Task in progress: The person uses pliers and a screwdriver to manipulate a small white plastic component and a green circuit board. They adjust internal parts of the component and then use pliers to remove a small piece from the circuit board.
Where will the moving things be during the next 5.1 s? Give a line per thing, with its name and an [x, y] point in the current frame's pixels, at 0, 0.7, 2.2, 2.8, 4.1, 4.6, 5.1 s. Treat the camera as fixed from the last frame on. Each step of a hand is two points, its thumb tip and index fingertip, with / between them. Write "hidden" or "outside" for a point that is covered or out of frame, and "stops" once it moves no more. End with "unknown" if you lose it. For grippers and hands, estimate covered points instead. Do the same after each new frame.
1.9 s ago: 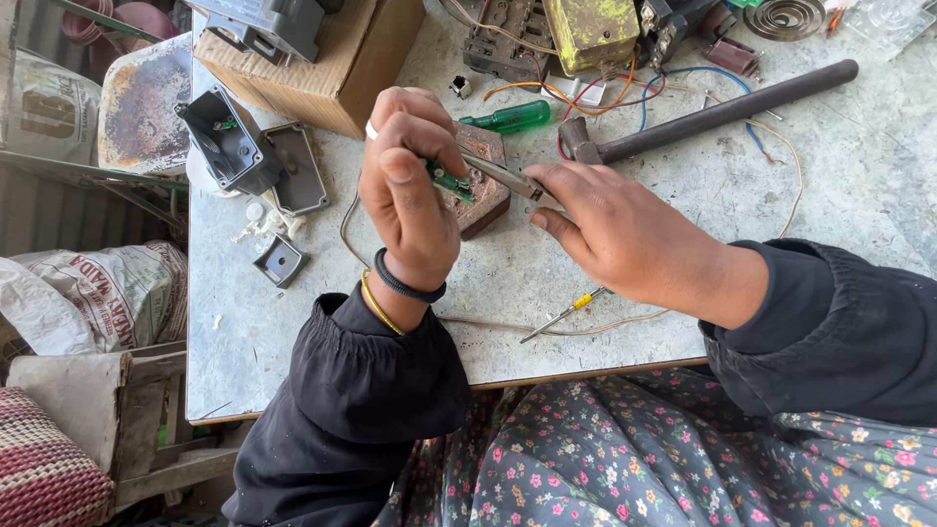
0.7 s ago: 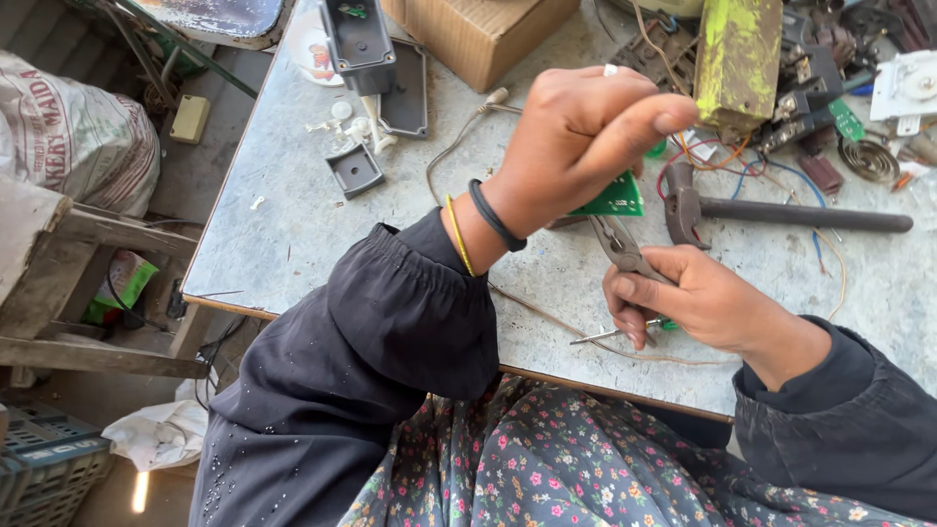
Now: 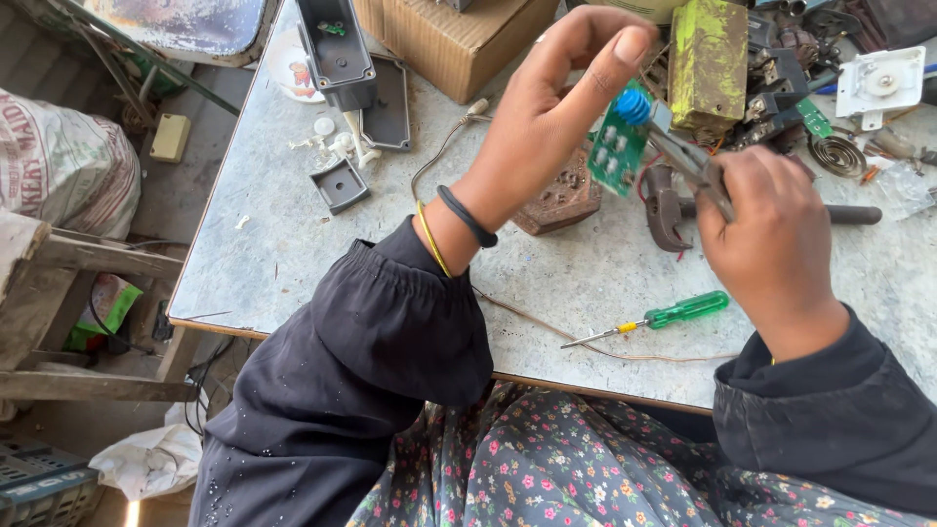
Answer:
metal long-nose pliers: [697, 165] [663, 173] [650, 177] [658, 165] [650, 173] [656, 175] [663, 169]
green circuit board: [619, 143] [587, 166] [585, 171] [579, 159] [588, 165] [592, 171] [621, 128]
small black connector jack with silver shell: hidden [606, 135] [608, 137] [595, 125] [605, 129] [615, 138] [633, 115]
left hand: [629, 61]/[641, 46] [619, 75]/[584, 131] [608, 79]/[599, 112] [590, 67]/[578, 112] [604, 80]/[580, 122] [610, 93]/[589, 120] [616, 87]/[597, 111]
right hand: [703, 189]/[719, 175] [690, 197]/[693, 166] [659, 205]/[670, 193] [688, 189]/[684, 147] [648, 192]/[675, 188] [661, 198]/[674, 187] [645, 207]/[650, 228]

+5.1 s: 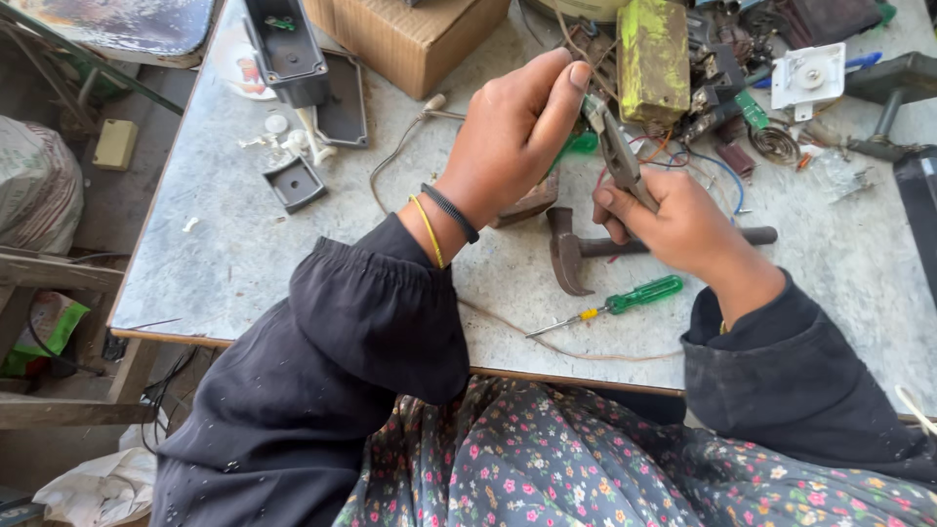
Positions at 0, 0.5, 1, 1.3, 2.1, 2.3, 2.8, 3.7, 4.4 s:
metal long-nose pliers: [622, 161] [635, 173] [638, 177] [610, 183] [657, 163] [648, 169] [641, 177] [614, 220] [600, 217]
green circuit board: [583, 117] [570, 147] [541, 132] [532, 136] [528, 140] [535, 148] [519, 142] [536, 131] [556, 162]
small black connector jack with silver shell: [593, 107] [620, 112] [630, 106] [595, 115] [650, 101] [632, 112] [600, 79] [571, 84] hidden
left hand: [577, 76]/[559, 101] [581, 86]/[562, 109] [561, 56]/[563, 75] [553, 55]/[547, 89] [598, 98]/[577, 94] [609, 133]/[615, 94] [583, 82]/[599, 80] [544, 59]/[573, 106] [594, 111]/[588, 127]
right hand: [607, 197]/[612, 218] [628, 224]/[621, 272] [628, 211]/[599, 248] [603, 211]/[577, 241] [635, 190]/[605, 205] [626, 200]/[598, 211] [623, 213]/[591, 182] [605, 231]/[598, 185] [611, 240]/[619, 215]

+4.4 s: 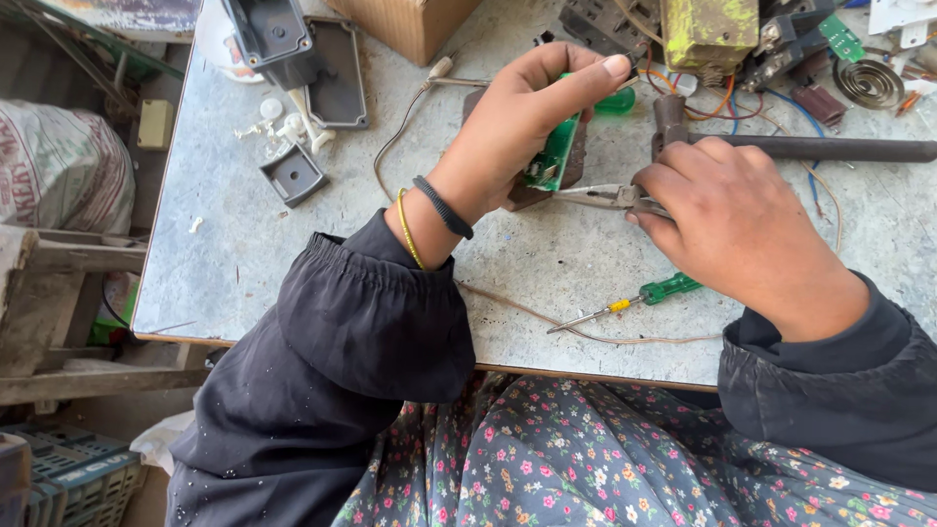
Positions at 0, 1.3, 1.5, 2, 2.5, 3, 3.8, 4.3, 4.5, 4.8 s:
green circuit board: [556, 146] [562, 187] [540, 161] [518, 142] [493, 122] stops
small black connector jack with silver shell: hidden [709, 157] [710, 150] [698, 140] [693, 133] [693, 132] [705, 145] [686, 168] [685, 162] [673, 158]
left hand: [610, 73]/[608, 91] [663, 169]/[656, 180] [638, 114]/[615, 102] [595, 105]/[600, 60] [654, 137]/[666, 103] [655, 141]/[654, 134] [675, 158]/[686, 138] [671, 143]/[670, 146] [672, 137]/[663, 139] [664, 133]/[647, 134]
right hand: [638, 222]/[647, 193] [703, 180]/[710, 143] [745, 155]/[699, 140] [740, 138]/[690, 139] [730, 145]/[714, 134] [696, 160]/[712, 120] [737, 158]/[708, 165] [738, 151]/[707, 164] [704, 176]/[695, 159] [672, 177]/[680, 159]

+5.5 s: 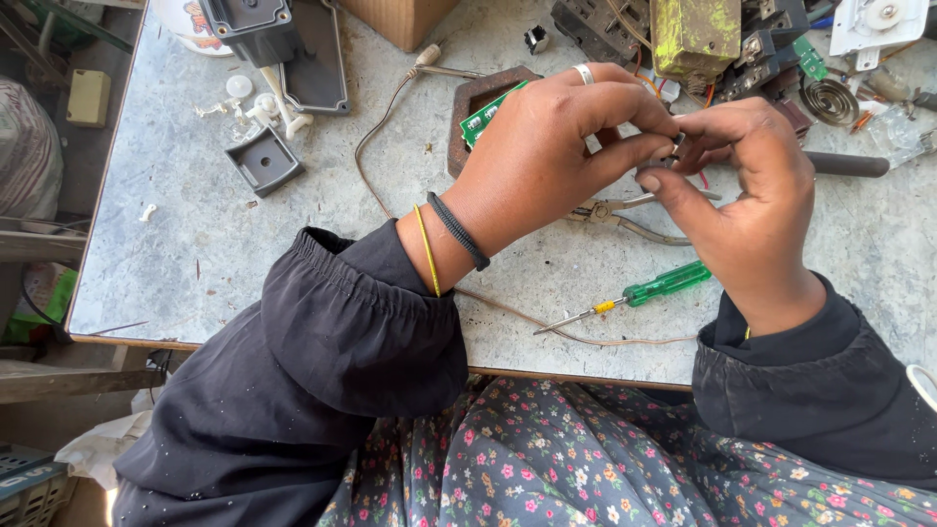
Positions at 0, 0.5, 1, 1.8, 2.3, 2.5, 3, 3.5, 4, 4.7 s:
small black connector jack with silver shell: [672, 148] [700, 151] [711, 146] [722, 142] [682, 125] [679, 133] [676, 136] [686, 129] [696, 131] [655, 150]
left hand: [656, 148]/[661, 124] [673, 124]/[680, 122] [683, 154]/[685, 135] [678, 127]/[691, 128] [657, 108]/[652, 105] [669, 148]/[653, 112] [655, 143]/[662, 100] [661, 156]/[669, 99] [660, 149]/[679, 104] [657, 164]/[680, 128]
right hand: [646, 172]/[684, 131] [681, 171]/[729, 148] [686, 160]/[729, 122] [760, 144]/[737, 136] [672, 163]/[715, 105] [680, 146]/[698, 122] [671, 155]/[700, 134] [689, 149]/[719, 112] [717, 145]/[731, 126] [679, 165]/[697, 156]

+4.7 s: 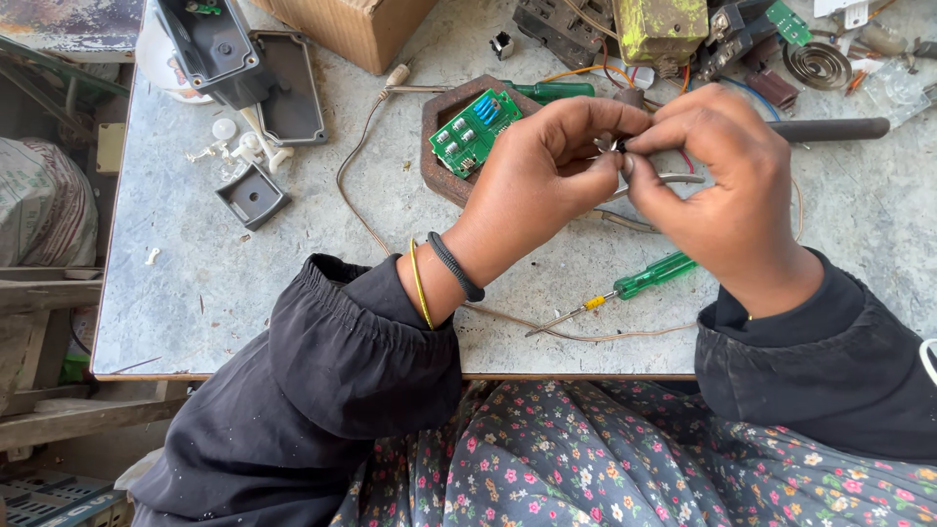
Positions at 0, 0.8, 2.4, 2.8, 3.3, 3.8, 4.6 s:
small black connector jack with silver shell: [615, 146] [630, 123] hidden [626, 16] [520, 6] outside hidden
left hand: [620, 160]/[638, 122] [596, 127]/[606, 67] [610, 141]/[613, 118] [609, 71]/[599, 22] [504, 13]/outside [511, 40]/outside [351, 61]/[361, 53]
right hand: [639, 159]/[652, 148] [637, 144]/[634, 107] unknown

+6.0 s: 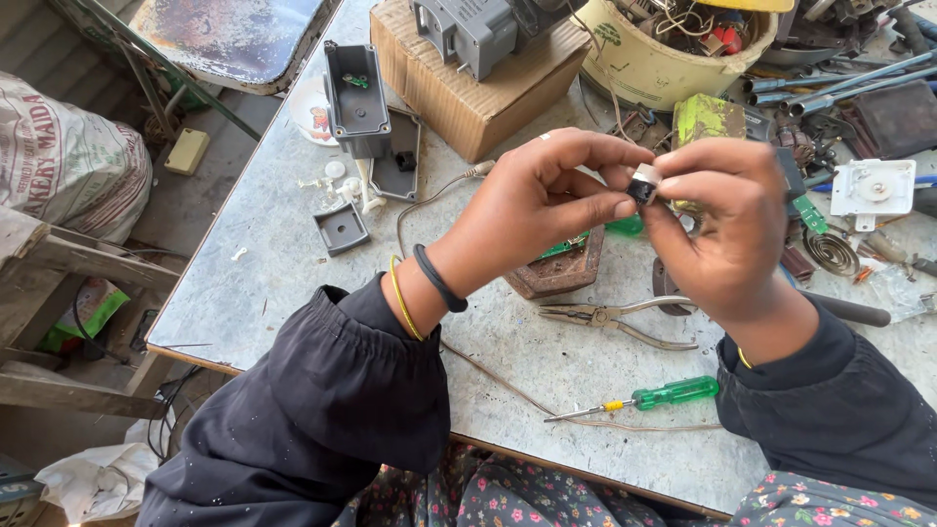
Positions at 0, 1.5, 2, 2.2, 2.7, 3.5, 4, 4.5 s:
small black connector jack with silver shell: [643, 183] [650, 183] [639, 175] [637, 178] [637, 186] [620, 188] [629, 203] [628, 228]
left hand: [626, 209]/[640, 157] [634, 217]/[646, 157] [623, 199]/[635, 156] [618, 189]/[634, 150] [624, 203]/[639, 161] [608, 180]/[637, 164] [627, 202]/[646, 191] [623, 209]/[648, 214]
right hand: [642, 190]/[673, 179] [648, 189]/[672, 180] [649, 192]/[668, 163] [653, 195]/[666, 168] [663, 199]/[665, 174] [657, 221]/[672, 176] [658, 225]/[678, 180] [655, 243]/[666, 215]

